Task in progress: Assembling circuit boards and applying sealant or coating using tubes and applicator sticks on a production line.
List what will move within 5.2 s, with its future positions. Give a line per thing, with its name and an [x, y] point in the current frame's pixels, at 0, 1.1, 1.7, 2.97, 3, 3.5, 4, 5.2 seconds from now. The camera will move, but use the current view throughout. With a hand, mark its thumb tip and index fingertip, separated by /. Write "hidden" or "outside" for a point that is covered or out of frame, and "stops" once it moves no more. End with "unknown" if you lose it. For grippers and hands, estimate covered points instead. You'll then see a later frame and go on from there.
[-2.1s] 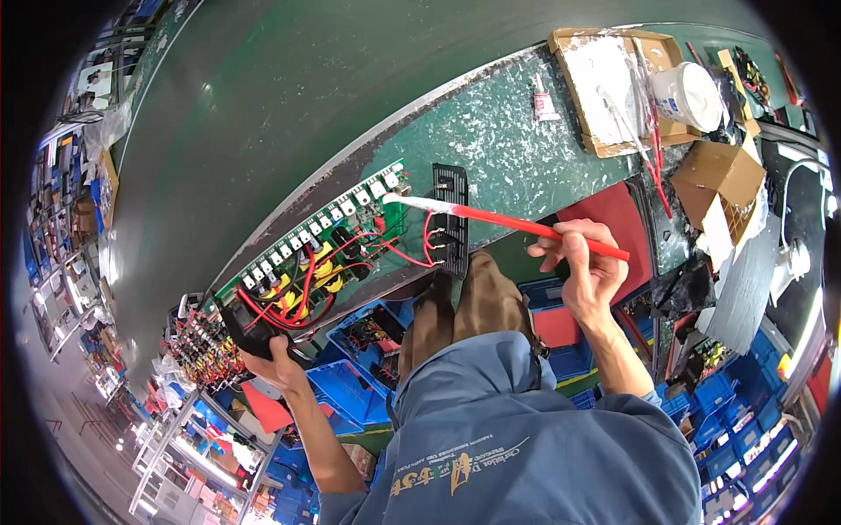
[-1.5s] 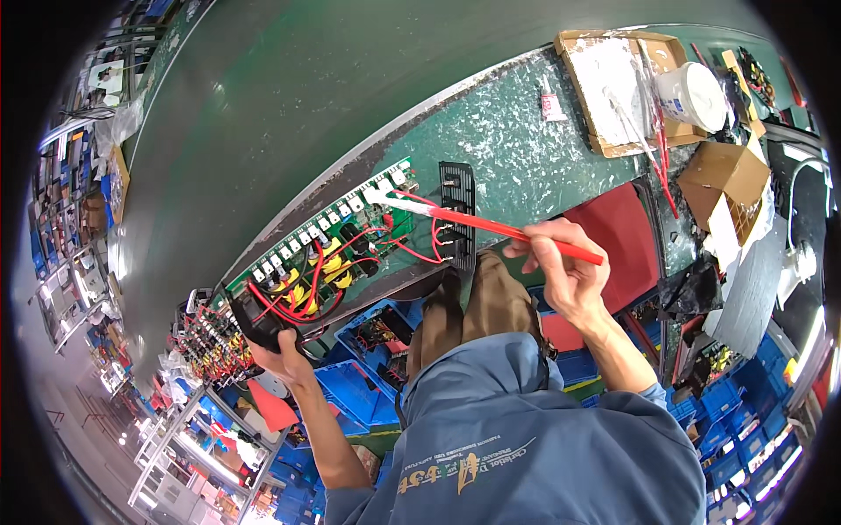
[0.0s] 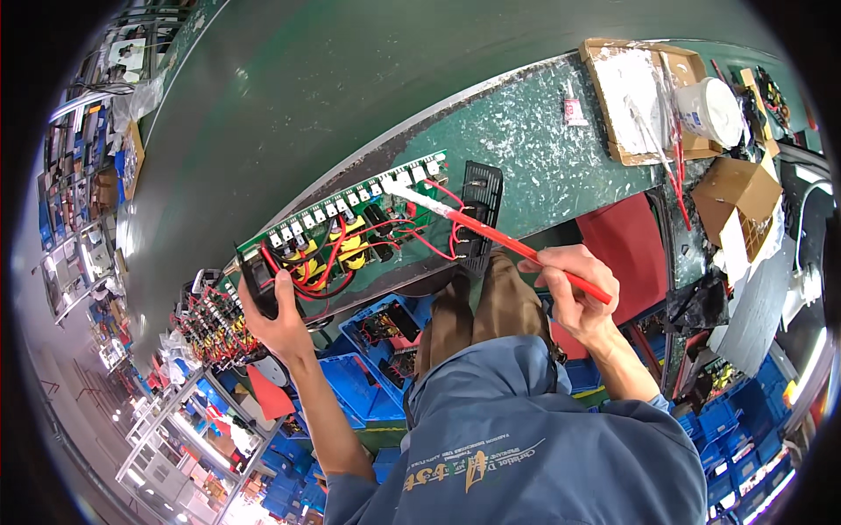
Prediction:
red-handled applicator brush: [497, 236] [487, 235] [561, 196] [668, 177] [668, 177] [670, 175] [666, 178] [508, 217]
left hand: [275, 273]/[257, 263] [277, 276]/[259, 265] [269, 278]/[244, 274] [277, 281]/[247, 269] [277, 281]/[246, 269] [278, 284]/[257, 274] [290, 288]/[258, 278] [290, 280]/[255, 269]
right hand: [548, 269]/[541, 255] [539, 261]/[529, 247] [607, 242]/[601, 222] [699, 219]/[685, 207] [700, 220]/[686, 208] [683, 205]/[679, 191] [702, 223]/[686, 209] [584, 232]/[560, 221]

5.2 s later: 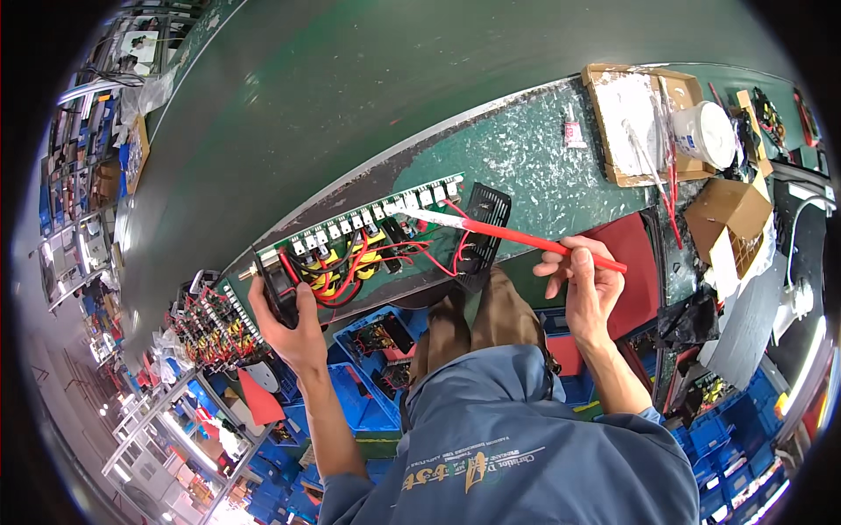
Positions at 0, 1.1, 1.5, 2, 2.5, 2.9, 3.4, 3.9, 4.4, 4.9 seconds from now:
red-handled applicator brush: [509, 234] [502, 232] [499, 234] [502, 233] [495, 244] [487, 261] [486, 274] [468, 263] [468, 261] [453, 271]
left hand: [298, 285]/[262, 273] [298, 283]/[263, 273] [298, 287]/[264, 277] [293, 274]/[267, 267] [308, 264]/[274, 258] [311, 263]/[270, 252] [308, 261]/[267, 252] stops
right hand: [579, 249]/[557, 238] [575, 244]/[553, 234] [574, 242]/[553, 233] [581, 247]/[558, 235] [573, 277]/[555, 255] [545, 305]/[537, 290] [543, 309]/[533, 298] [529, 297]/[516, 284] [529, 297]/[520, 284] [514, 301]/[501, 291]

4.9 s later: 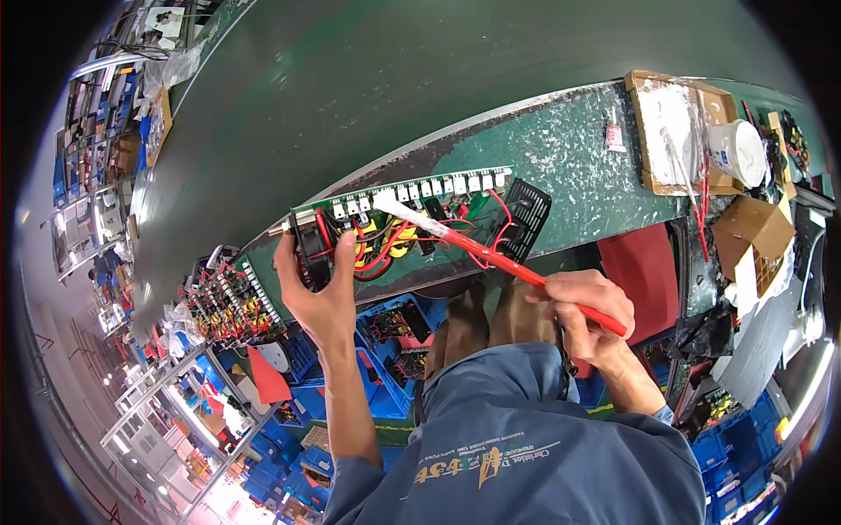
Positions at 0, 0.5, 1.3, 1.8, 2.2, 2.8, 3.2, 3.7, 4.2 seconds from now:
red-handled applicator brush: [501, 262] [512, 259] [496, 270] [496, 270] [493, 268] [668, 198] [698, 222] [683, 202] [699, 207]
left hand: [343, 237]/[298, 227] [346, 237]/[303, 228] [354, 240]/[306, 230] [356, 243]/[307, 233] [356, 244]/[304, 236] [359, 283]/[299, 249] [338, 304]/[291, 258] [335, 308]/[284, 272] [353, 304]/[290, 257]
right hand: [559, 298]/[548, 287] [571, 295]/[561, 282] [561, 307]/[549, 295] [551, 312]/[550, 294] [560, 300]/[544, 289] [708, 259]/[697, 237] [703, 245]/[702, 232] [692, 221]/[690, 211] [713, 219]/[702, 208]

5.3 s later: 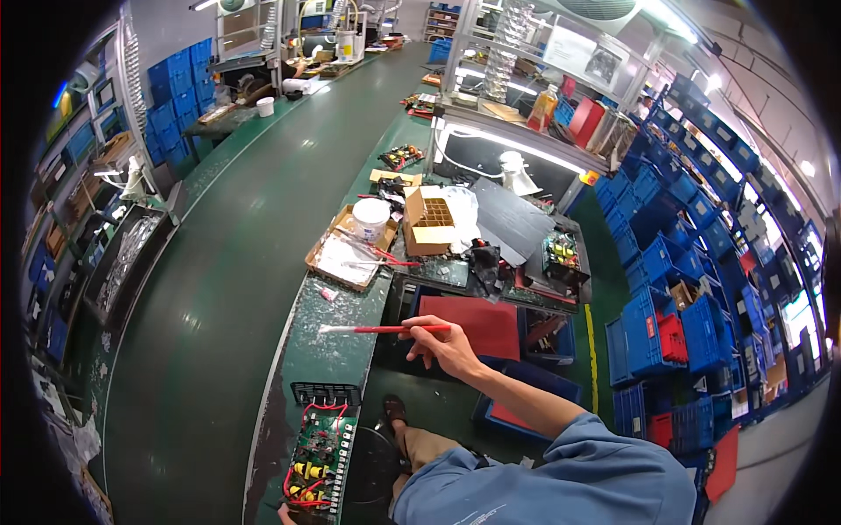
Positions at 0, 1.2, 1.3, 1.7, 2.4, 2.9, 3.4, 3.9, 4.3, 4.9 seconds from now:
red-handled applicator brush: [385, 329] [328, 396] [326, 395] [332, 402] [326, 399] [328, 412] [324, 414] [322, 419] [319, 411] [318, 409]
right hand: [412, 330]/[400, 325] [329, 385]/[332, 383] [327, 385]/[330, 383] [335, 391]/[335, 390] [334, 393]/[331, 392] [333, 404]/[330, 403] [330, 408]/[328, 407] [326, 414]/[324, 412] [317, 399]/[322, 398] [311, 389]/[319, 392]

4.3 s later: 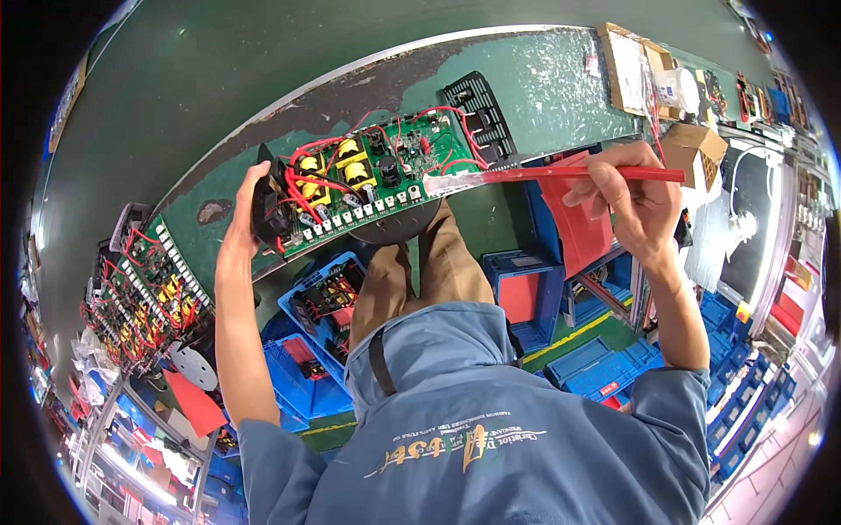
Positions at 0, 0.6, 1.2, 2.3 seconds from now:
red-handled applicator brush: [560, 172] [537, 157] [529, 171] [663, 118]
right hand: [590, 168]/[586, 170] [577, 137]/[565, 147] [566, 150]/[556, 157] [669, 123]/[663, 117]

